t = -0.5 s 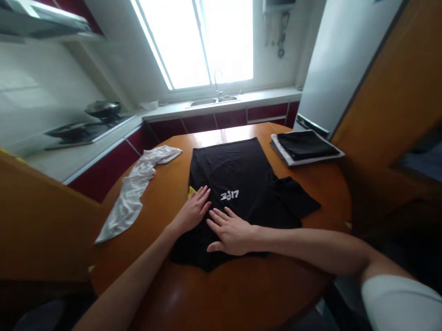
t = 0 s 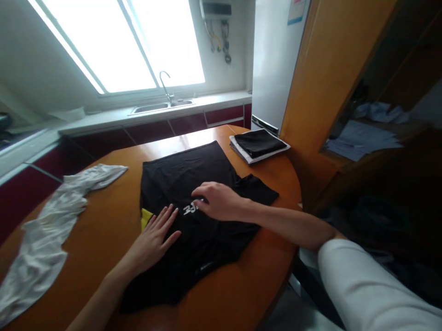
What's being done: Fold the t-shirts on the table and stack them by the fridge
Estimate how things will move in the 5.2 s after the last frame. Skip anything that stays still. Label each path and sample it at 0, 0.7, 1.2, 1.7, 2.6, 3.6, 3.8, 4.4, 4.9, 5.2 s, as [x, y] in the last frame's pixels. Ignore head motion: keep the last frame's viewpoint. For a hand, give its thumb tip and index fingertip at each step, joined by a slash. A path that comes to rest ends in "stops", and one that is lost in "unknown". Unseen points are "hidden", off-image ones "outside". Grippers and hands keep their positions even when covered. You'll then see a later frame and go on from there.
left hand: [177, 231]/[177, 209] [181, 234]/[178, 208] [181, 234]/[179, 209] [182, 234]/[191, 221] [188, 227]/[180, 229] [222, 248]/[224, 227] [221, 246]/[224, 222] [218, 243]/[223, 230] [209, 231]/[216, 222] [210, 193]/[212, 190]
right hand: [195, 201]/[193, 198] [267, 191]/[265, 188] [218, 176]/[218, 179] [234, 167]/[229, 168] [224, 180]/[221, 181] [240, 167]/[233, 167] [240, 165]/[233, 167] [236, 172]/[231, 173] [237, 169]/[231, 170] [232, 171]/[228, 171]

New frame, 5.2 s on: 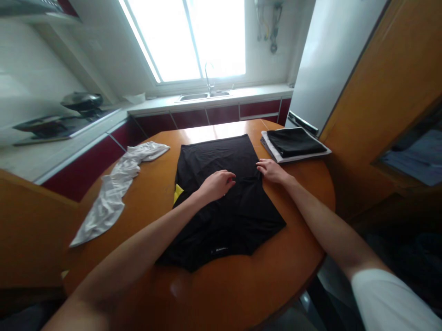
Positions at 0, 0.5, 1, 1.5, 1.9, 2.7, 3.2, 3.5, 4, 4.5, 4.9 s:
left hand: [234, 183]/[237, 180] [248, 174]/[246, 174] [257, 219]/[261, 214] [254, 207]/[259, 208] [253, 188]/[252, 177] [196, 196]/[194, 185] [197, 195]/[194, 182] [200, 197]/[195, 184] [185, 219]/[193, 211] [153, 266]/[177, 258] [148, 266]/[174, 255]
right hand: [258, 166]/[254, 165] [260, 162]/[258, 167] [252, 169]/[249, 165] [259, 164]/[255, 159] [260, 168]/[256, 161] [235, 188]/[238, 175] [235, 186]/[241, 173] [234, 189]/[237, 176] [242, 197]/[237, 196] [275, 234]/[264, 237] [276, 230]/[265, 232]

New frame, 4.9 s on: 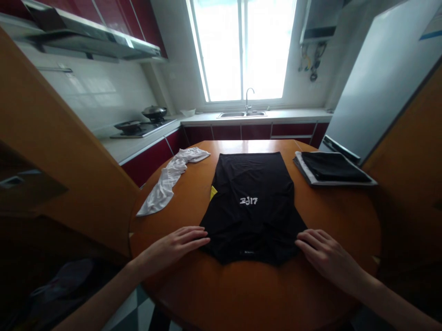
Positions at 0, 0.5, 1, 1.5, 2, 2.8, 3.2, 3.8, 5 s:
black printed t-shirt: [251, 196] [251, 196] [251, 196] [250, 196] [251, 217] [251, 199] [250, 197] [250, 198] [255, 206]
left hand: [191, 244]/[211, 241] [192, 246]/[209, 242] [195, 239]/[212, 240] [198, 244]/[206, 245] [193, 253]/[197, 259] [213, 188]/[211, 187] [229, 204]/[231, 192] [224, 226]/[230, 207] [194, 194]/[197, 189]
right hand: [307, 248]/[294, 246] [316, 246]/[300, 245] [316, 242]/[299, 239] [316, 246]/[305, 246] [329, 248]/[326, 260] [284, 182]/[285, 184] [272, 195]/[269, 187] [280, 211]/[276, 196] [306, 185]/[303, 184]

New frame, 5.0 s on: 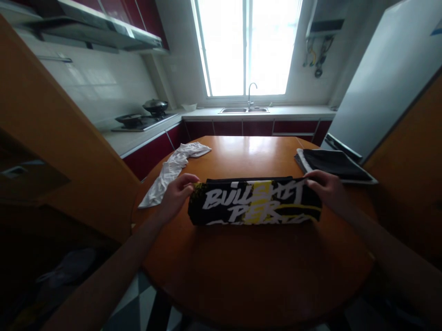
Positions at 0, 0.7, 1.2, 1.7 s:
left hand: [195, 188]/[198, 183] [213, 178]/[214, 177] [205, 193]/[200, 195] [199, 212]/[198, 215]
right hand: [306, 182]/[303, 181] [280, 173]/[279, 174] [289, 184]/[289, 184] [303, 210]/[306, 213]

